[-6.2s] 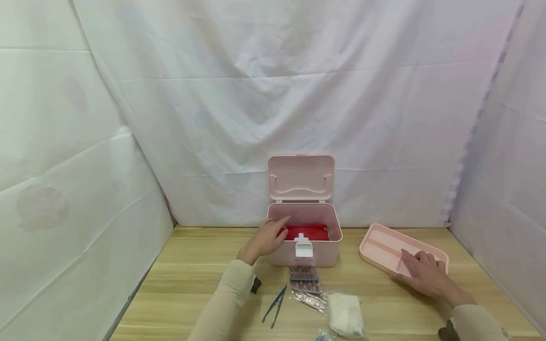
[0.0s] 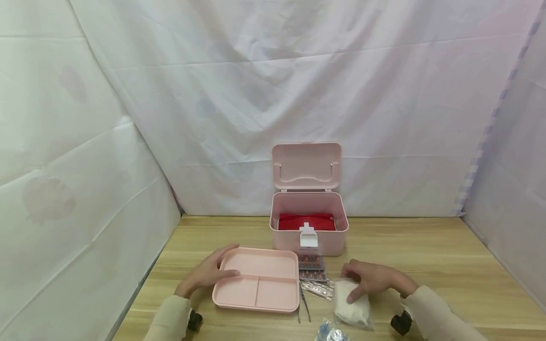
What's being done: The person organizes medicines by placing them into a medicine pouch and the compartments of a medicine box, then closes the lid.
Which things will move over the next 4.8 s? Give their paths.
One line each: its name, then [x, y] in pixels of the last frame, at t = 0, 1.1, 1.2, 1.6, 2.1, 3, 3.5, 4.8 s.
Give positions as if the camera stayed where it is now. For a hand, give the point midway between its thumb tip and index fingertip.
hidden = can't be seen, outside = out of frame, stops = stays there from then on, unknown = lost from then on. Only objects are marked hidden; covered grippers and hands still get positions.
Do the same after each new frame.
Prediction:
white gauze packet: [352, 304] [347, 275] [344, 275] [331, 272] [313, 274] [278, 274] [279, 286] [282, 289]
right hand: [347, 293] [347, 268] [345, 268] [330, 265] [313, 267] [280, 278] [279, 301] [331, 263]

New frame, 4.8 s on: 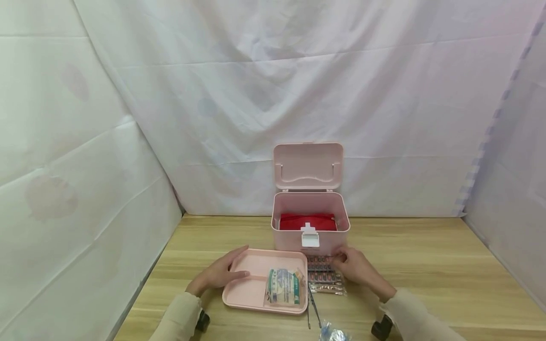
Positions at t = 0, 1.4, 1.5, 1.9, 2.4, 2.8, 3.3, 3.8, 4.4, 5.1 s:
capsule blister pack: [320, 262] [327, 269] [328, 270] [332, 266] [324, 273] [309, 277] [291, 279] [270, 279] [254, 290] [245, 294]
right hand: [332, 263] [335, 267] [337, 268] [340, 266] [328, 266] [312, 271] [293, 270] [272, 271] [255, 286] [248, 295]

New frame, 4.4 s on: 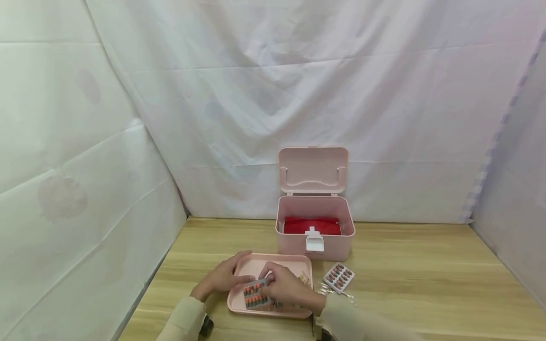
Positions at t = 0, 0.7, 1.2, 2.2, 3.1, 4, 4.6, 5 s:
capsule blister pack: [258, 293] [248, 297] stops
right hand: [259, 289] [252, 298] [250, 299] [279, 274] [342, 266] [340, 275] [341, 279] [340, 280]

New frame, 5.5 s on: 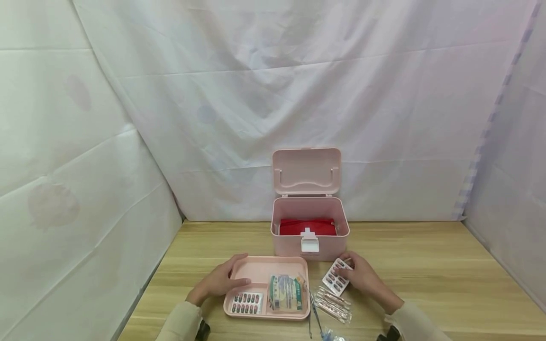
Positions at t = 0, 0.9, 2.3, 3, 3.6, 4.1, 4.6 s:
capsule blister pack: [338, 277] [332, 273] [288, 285] [260, 290] [250, 296] [246, 300] [245, 301]
right hand: [339, 269] [336, 264] [285, 278] [257, 284] [245, 292] [240, 302] [242, 305]

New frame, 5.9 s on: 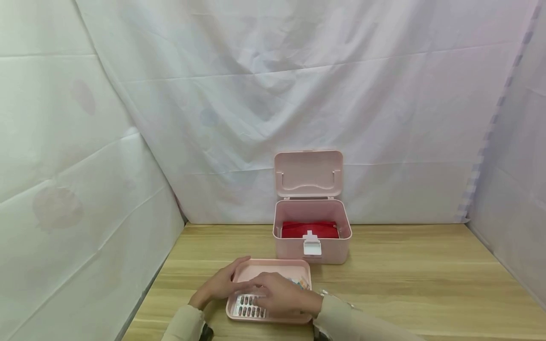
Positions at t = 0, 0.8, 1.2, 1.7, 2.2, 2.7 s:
right hand: [248, 296] [290, 267] [311, 269] [324, 288] [329, 300] [330, 302]

